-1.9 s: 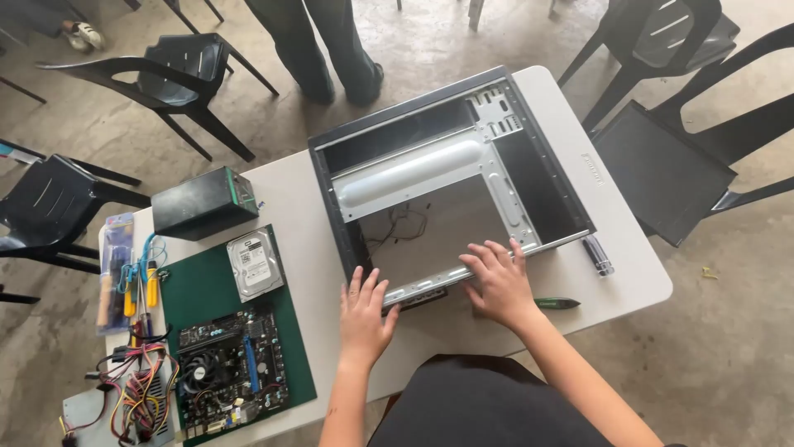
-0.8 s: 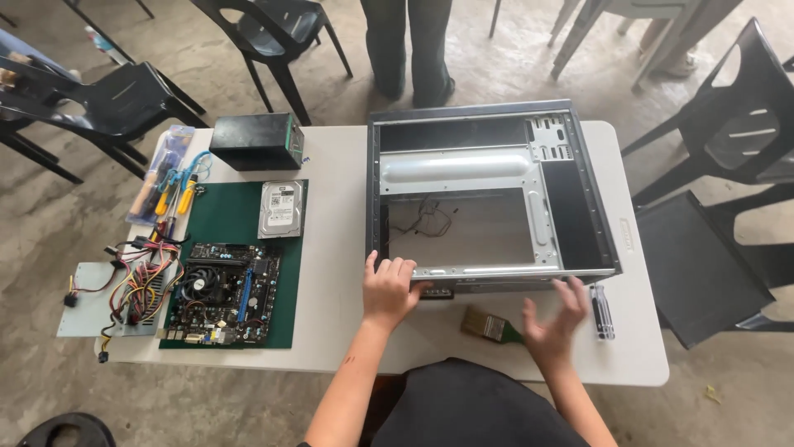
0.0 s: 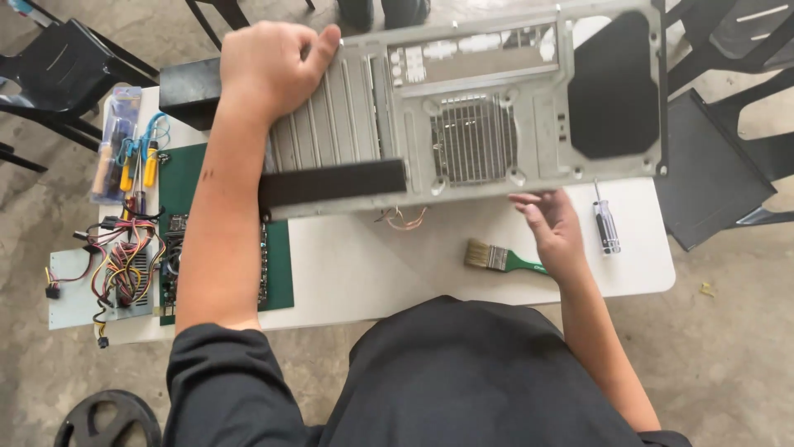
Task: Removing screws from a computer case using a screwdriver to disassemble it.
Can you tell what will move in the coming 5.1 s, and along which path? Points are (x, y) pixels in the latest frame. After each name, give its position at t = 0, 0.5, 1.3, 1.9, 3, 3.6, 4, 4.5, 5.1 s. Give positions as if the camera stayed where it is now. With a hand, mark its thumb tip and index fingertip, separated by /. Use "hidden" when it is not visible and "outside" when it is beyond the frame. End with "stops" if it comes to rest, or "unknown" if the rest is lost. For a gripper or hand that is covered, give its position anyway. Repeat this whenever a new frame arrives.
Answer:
open metal computer case: (465, 112) (446, 127) (415, 113) stops
screwdriver with clear dark handle: (604, 221) (604, 221) (630, 214) (664, 235) (572, 206) (572, 207) (575, 206) (569, 205) (563, 193)
left hand: (335, 29)/(318, 60) (324, 27)/(308, 56) (447, 226)/(448, 181) (501, 232)/(521, 190) (536, 207)/(539, 206) (538, 208)/(537, 207) (542, 206)/(540, 205) (538, 204)/(540, 204) (539, 216)/(554, 186)
right hand: (529, 206)/(528, 197) (549, 265)/(556, 248) (636, 243)/(653, 237) (678, 268)/(704, 253) (561, 205)/(574, 187) (565, 206)/(578, 188) (566, 207)/(579, 191) (560, 205)/(574, 190) (561, 193)/(572, 175)

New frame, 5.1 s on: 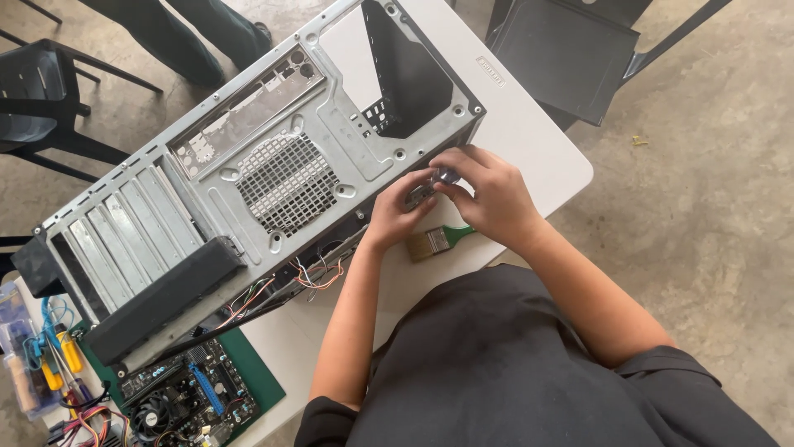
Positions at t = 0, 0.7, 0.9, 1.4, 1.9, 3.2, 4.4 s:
screwdriver with clear dark handle: (440, 179) (426, 193) (428, 193) (436, 193) (430, 191) (445, 194) (442, 191)
left hand: (441, 201)/(438, 167) (441, 202)/(423, 177) (439, 206)/(430, 182) (450, 202)/(434, 182) (442, 198)/(433, 174) (445, 200)/(443, 177) (437, 203)/(427, 170)
right hand: (436, 184)/(433, 165) (415, 212)/(420, 180) (422, 200)/(410, 194) (420, 214)/(428, 168) (449, 197)/(421, 172) (438, 212)/(434, 168) (438, 201)/(437, 172)

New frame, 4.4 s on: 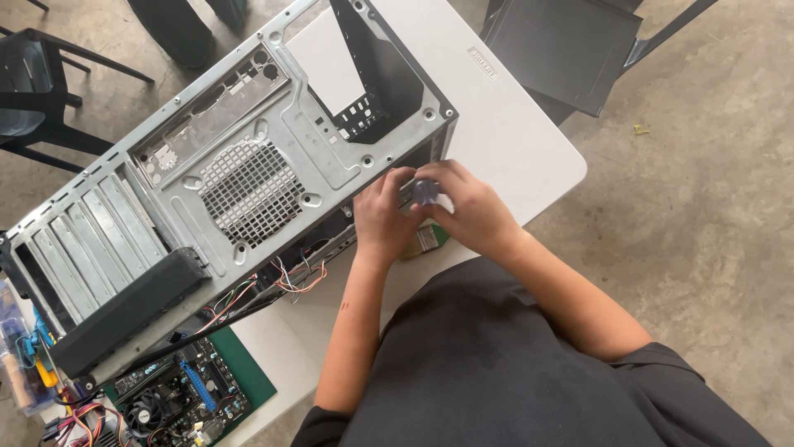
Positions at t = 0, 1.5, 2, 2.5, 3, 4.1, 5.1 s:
screwdriver with clear dark handle: (426, 192) hidden hidden (394, 234) (356, 227) (338, 243) (321, 239)
left hand: (423, 203)/(411, 170) (83, 331)/(81, 329) (62, 345)/(60, 335) (322, 318)/(331, 307) (353, 258)/(348, 258) (350, 252)/(342, 247) (320, 246)/(319, 230)

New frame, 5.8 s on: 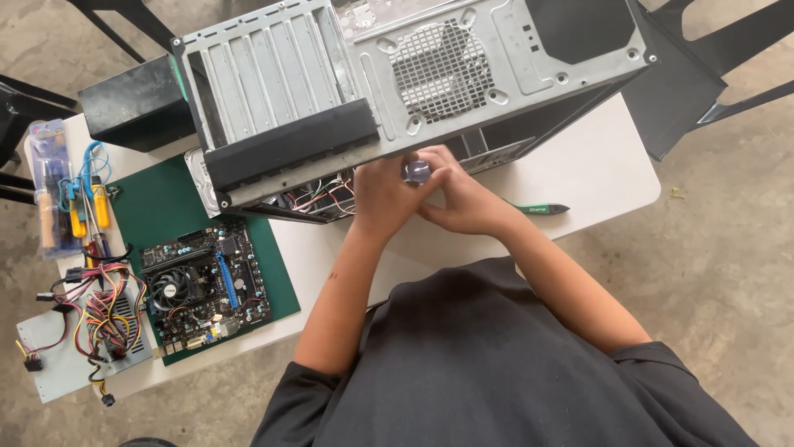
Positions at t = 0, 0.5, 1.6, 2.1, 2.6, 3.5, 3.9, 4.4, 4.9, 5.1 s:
screwdriver with clear dark handle: (417, 171) (422, 168) (424, 170) (424, 172) (409, 174) (486, 203) (511, 204) (440, 231) (412, 249) (400, 255)
left hand: (450, 178)/(417, 163) (451, 186)/(419, 158) (451, 187)/(427, 153) (456, 187)/(434, 153) (440, 188)/(426, 154) (408, 238)/(400, 215) (325, 266)/(327, 264) (115, 225)/(124, 224) (124, 205)/(124, 203) (119, 206)/(110, 203)
right hand: (418, 205)/(409, 161) (422, 203)/(413, 159) (417, 191)/(418, 152) (414, 188)/(412, 152) (411, 189)/(419, 160) (481, 210)/(491, 167) (515, 208)/(528, 168) (442, 239)/(439, 206) (406, 259)/(411, 253) (401, 263)/(407, 238)

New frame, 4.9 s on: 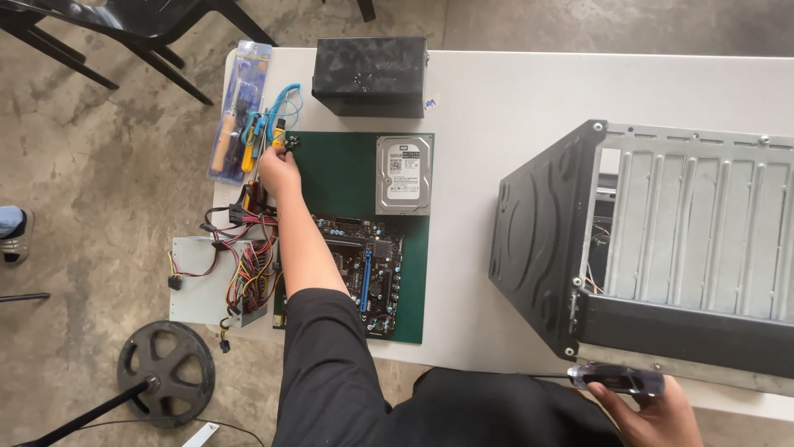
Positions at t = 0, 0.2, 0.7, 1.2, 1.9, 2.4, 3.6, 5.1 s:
screwdriver with clear dark handle: (602, 377) (593, 383) (664, 374) (600, 359) (593, 359) (579, 378) (570, 337) (566, 332)
left hand: (286, 154)/(286, 151) (285, 156)/(278, 149) (449, 309)/(453, 303) (495, 289)/(478, 275) (503, 286)/(483, 267) (504, 285)/(483, 267) (490, 284)/(484, 265) (576, 354)/(576, 318)
right hand: (593, 388)/(594, 377) (591, 394)/(609, 369) (653, 383)/(719, 374) (582, 366)/(626, 354) (575, 363)/(618, 353) (557, 383)/(593, 372) (549, 348)/(570, 323) (558, 340)/(551, 311)

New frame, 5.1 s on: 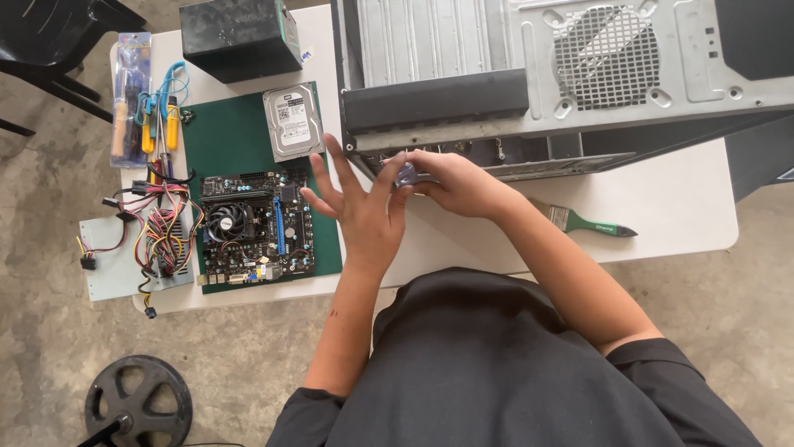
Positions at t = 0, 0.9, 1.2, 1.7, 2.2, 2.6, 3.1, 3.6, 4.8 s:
screwdriver with clear dark handle: (406, 174) (401, 179) (398, 181) (398, 185) (400, 184) (407, 179) (406, 179) (404, 181) (488, 180)
left hand: (410, 183)/(401, 154) (428, 181)/(390, 168) (419, 181)/(388, 170) (417, 186)/(390, 171) (418, 189)/(387, 173) (414, 189)/(401, 162) (419, 188)/(401, 158) (425, 189)/(391, 175) (399, 233)/(400, 218)
right hand: (410, 189)/(397, 165) (403, 198)/(395, 164) (412, 198)/(390, 170) (414, 195)/(394, 166) (413, 200)/(393, 150) (408, 198)/(400, 140) (408, 198)/(402, 144) (412, 207)/(393, 159) (485, 183)/(514, 153)

